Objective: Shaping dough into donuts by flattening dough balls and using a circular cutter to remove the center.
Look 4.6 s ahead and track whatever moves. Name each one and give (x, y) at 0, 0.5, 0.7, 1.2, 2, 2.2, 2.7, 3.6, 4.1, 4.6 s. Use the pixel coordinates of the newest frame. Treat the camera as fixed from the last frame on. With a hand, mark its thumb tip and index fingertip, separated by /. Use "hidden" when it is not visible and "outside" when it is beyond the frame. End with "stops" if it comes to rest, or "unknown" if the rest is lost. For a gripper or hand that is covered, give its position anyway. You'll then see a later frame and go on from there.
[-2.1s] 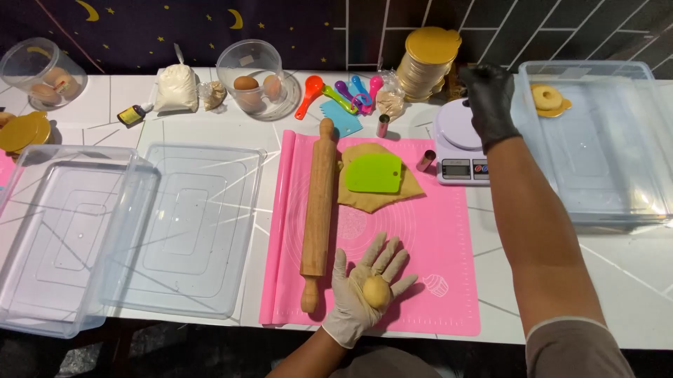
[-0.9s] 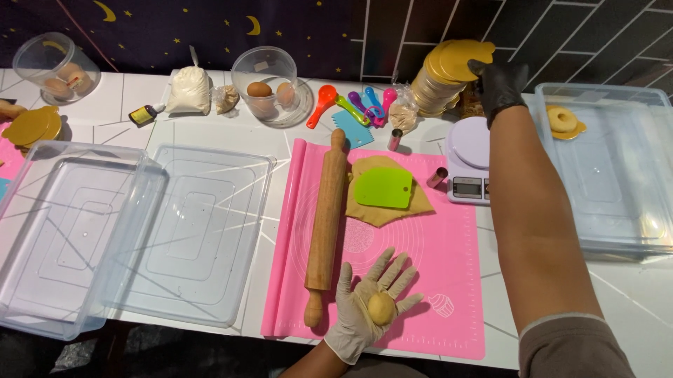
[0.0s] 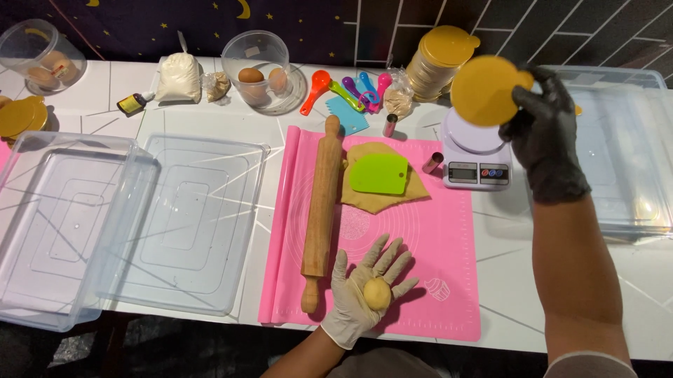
round gold cake board: (487, 90) (424, 231) (408, 249) (410, 256) (405, 252) stops
small dough ball: (376, 293) (373, 292) (368, 287) (375, 282) (387, 282) (390, 282) (414, 256) (408, 253) stops
left hand: (342, 251)/(386, 237) (333, 250)/(379, 232) (327, 249)/(371, 227) (336, 244)/(378, 224) (339, 244)/(372, 218) (344, 243)/(372, 217) (351, 249)/(361, 220) (391, 279)/(379, 233) stops
right hand: (516, 94)/(522, 71) (446, 230)/(443, 217) (427, 249)/(423, 235) (426, 259)/(423, 244) (391, 308)/(395, 261) (390, 305)/(385, 264) (415, 271)/(413, 238) (399, 270)/(392, 234) (397, 269)/(394, 232) (402, 283)/(411, 233)

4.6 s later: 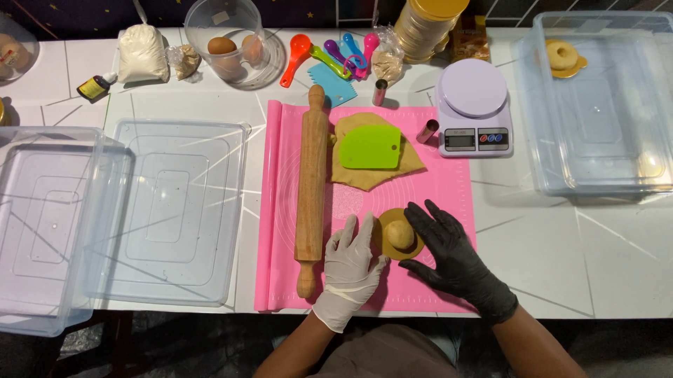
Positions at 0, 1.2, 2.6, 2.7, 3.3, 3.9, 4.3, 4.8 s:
round gold cake board: (399, 234) (402, 232) (402, 234) (403, 234) (402, 234) (399, 217) stops
small dough ball: (400, 234) (401, 233) (401, 233) (401, 234) (401, 234) (398, 219) (400, 213) (399, 213)
left hand: (385, 259)/(369, 214) (390, 258)/(371, 220) (390, 260)/(373, 220) (390, 261)/(373, 220) (391, 260)/(373, 220) (398, 245)/(369, 210) stops
right hand: (397, 264)/(404, 213) (390, 283)/(393, 232) (390, 285)/(394, 234) (389, 288)/(398, 236) (388, 282)/(393, 232) (393, 269)/(392, 218) (386, 260)/(386, 209) (387, 254)/(390, 205)

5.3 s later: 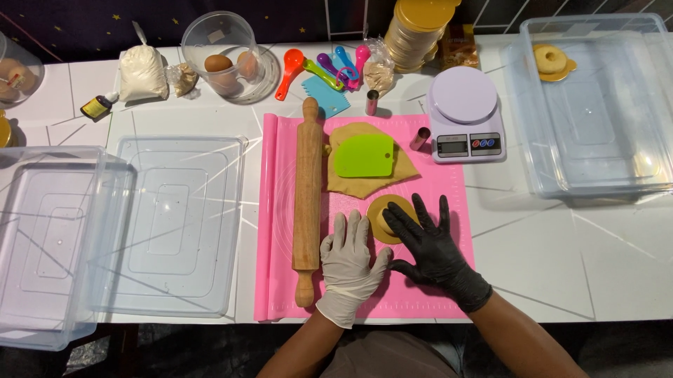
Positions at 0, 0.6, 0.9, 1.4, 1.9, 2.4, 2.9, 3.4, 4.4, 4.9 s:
right hand: (384, 266)/(384, 215) (382, 263)/(381, 213) (383, 265)/(383, 214) (376, 273)/(376, 218) (376, 273)/(375, 215) (376, 270)/(375, 215) (374, 270)/(374, 216) (376, 266)/(376, 213) (378, 281)/(372, 216) (381, 270)/(372, 220)

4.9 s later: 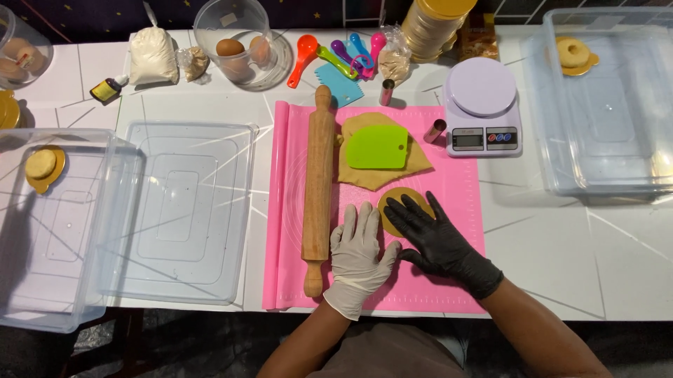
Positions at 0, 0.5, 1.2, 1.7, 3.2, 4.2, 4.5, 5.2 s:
left hand: (398, 246)/(376, 211) (370, 247)/(372, 220) (363, 243)/(355, 207) stops
right hand: (393, 263)/(385, 212) (395, 249)/(388, 210) (392, 248)/(393, 205) (389, 253)/(391, 205) (382, 264)/(383, 208) stops

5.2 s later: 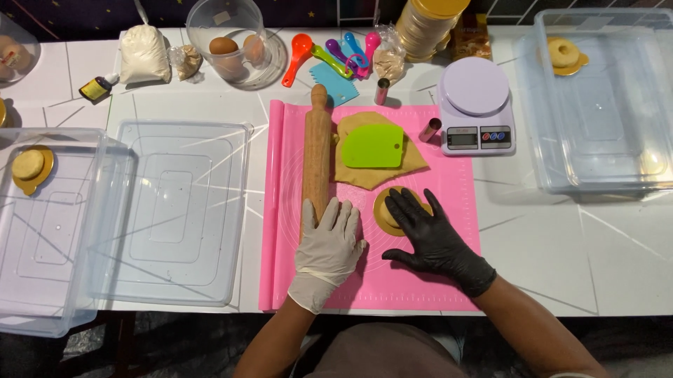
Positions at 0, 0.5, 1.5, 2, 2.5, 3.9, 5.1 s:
round gold cake board: (399, 211) (399, 210) (399, 210) (398, 209) (399, 209) (395, 225) (395, 224)
left hand: (365, 245)/(355, 211) (366, 245)/(355, 209) (366, 245)/(356, 209) (365, 244)/(355, 209) (368, 248)/(359, 212) (371, 245)/(368, 213) (372, 254)/(364, 222)
right hand: (380, 259)/(385, 200) (380, 259)/(386, 202) (384, 251)/(392, 198) (392, 246)/(400, 196) (403, 244)/(402, 199) (426, 258)/(416, 235) (382, 276)/(383, 215)

